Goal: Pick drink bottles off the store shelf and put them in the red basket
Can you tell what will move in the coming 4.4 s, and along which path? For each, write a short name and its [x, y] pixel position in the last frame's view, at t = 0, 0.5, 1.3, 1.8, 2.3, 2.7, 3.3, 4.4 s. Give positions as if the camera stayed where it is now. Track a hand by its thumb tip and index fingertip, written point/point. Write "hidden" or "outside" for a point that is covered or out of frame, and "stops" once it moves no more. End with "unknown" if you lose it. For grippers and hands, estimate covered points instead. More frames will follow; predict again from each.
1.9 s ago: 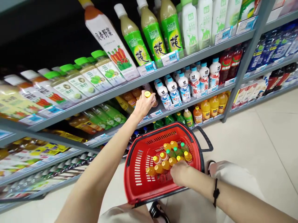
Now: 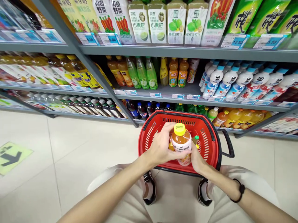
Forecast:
Tropicana juice bottle with yellow cap: [182, 144] [184, 149] [183, 152] [177, 161] [177, 152] [168, 128] [170, 131] [169, 125]
left hand: [190, 152]/[180, 127] [191, 157]/[190, 126] [189, 158]/[189, 126] [195, 174]/[188, 144] [185, 147]/[176, 129] [159, 110]/[155, 112] [157, 110]/[160, 113] [164, 113]/[160, 110]
right hand: [187, 140]/[176, 142] [188, 138]/[171, 147] [181, 143]/[167, 160] unknown

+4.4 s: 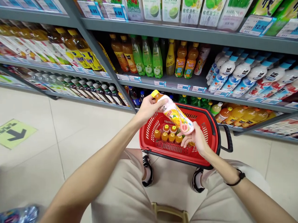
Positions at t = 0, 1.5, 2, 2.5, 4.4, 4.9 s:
Tropicana juice bottle with yellow cap: [173, 113] [161, 126] [160, 126] stops
white drink bottle with blue cap: [222, 74] [222, 74] [222, 74] [222, 74] [189, 121] [191, 119]
left hand: [169, 100]/[164, 98] [165, 129]/[163, 124] [171, 129]/[170, 126] [170, 147]/[167, 145] [182, 117]/[185, 132] [185, 132]/[178, 123]
right hand: [192, 121]/[183, 123] [205, 135]/[202, 137] [199, 136]/[196, 138] [186, 133]/[185, 135] [188, 111]/[192, 108] [191, 113]/[190, 104]

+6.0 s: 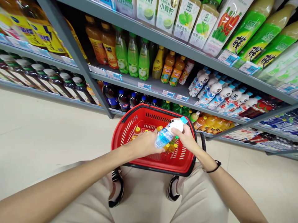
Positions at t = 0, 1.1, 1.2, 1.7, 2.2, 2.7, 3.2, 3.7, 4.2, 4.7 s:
white drink bottle with blue cap: [170, 133] [169, 133] [169, 133] [171, 133] [177, 131] [176, 130] [175, 133] [174, 134] [173, 136] [173, 137]
left hand: [163, 150]/[158, 141] [162, 151]/[158, 144] [162, 151]/[158, 144] [169, 152]/[165, 138] [177, 142]/[173, 140] [171, 132]/[172, 136] [170, 131]/[170, 142] [166, 128]/[175, 144] [170, 132]/[178, 143] [173, 135]/[176, 143]
right hand: [170, 129]/[171, 120] [170, 129]/[171, 122] [170, 129]/[171, 122] [183, 121]/[173, 117] [196, 114]/[182, 109] [195, 112]/[186, 111] [194, 113]/[186, 111] [194, 113]/[186, 112] [192, 113]/[187, 113] [189, 113]/[185, 115]

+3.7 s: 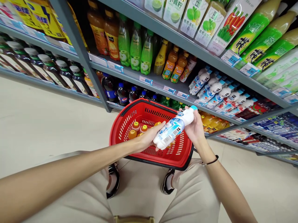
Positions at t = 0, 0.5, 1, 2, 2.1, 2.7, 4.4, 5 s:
white drink bottle with blue cap: [175, 128] [174, 129] [174, 130] [169, 132] [166, 133] [167, 143] [165, 153] [165, 153]
left hand: [166, 122]/[174, 138] [171, 126]/[177, 137] [173, 129]/[176, 138] [165, 149]/[164, 136] [155, 146]/[157, 137] [142, 149]/[143, 149] [144, 152]/[142, 146] [147, 151]/[145, 145]
right hand: [195, 109]/[186, 108] [193, 109]/[187, 109] [190, 109]/[186, 111] [181, 119]/[180, 122] [175, 127]/[177, 126] [169, 145]/[170, 141] [171, 140]/[174, 139] [215, 90]/[222, 82]

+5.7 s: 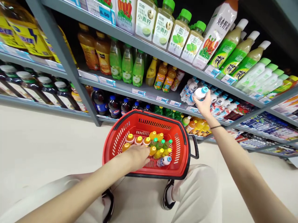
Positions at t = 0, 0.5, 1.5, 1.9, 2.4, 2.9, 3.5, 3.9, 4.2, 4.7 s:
white drink bottle with blue cap: [199, 95] [172, 145] [150, 134] [149, 131] [146, 129] [142, 133] stops
left hand: [148, 158]/[148, 153] [162, 135]/[161, 126] [154, 124]/[150, 115] [150, 118]/[145, 113] [140, 107]/[142, 110] [139, 109]/[141, 111] [137, 111]/[139, 113] stops
right hand: [194, 97]/[201, 89] [177, 127]/[165, 136] [163, 137]/[150, 146] [162, 133]/[148, 147] [164, 136]/[154, 144] [156, 148]/[149, 147] [149, 156]/[154, 138] [151, 154]/[160, 137] [153, 154]/[161, 138] [154, 152]/[155, 141]

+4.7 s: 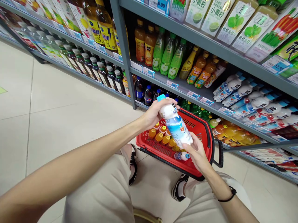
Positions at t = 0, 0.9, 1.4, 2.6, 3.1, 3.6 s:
white drink bottle with blue cap: [176, 124] [176, 124] [175, 125] [180, 129] [190, 127] [192, 138]
left hand: [175, 101]/[177, 104] [176, 102]/[180, 104] [177, 105]/[180, 106] [178, 103]/[181, 108] [182, 105]/[183, 111] [200, 129]/[195, 125]
right hand: [182, 143]/[183, 134] [188, 138]/[175, 142] [186, 141]/[174, 142] [193, 139]/[177, 149] [205, 133]/[192, 152] [199, 141]/[194, 142]

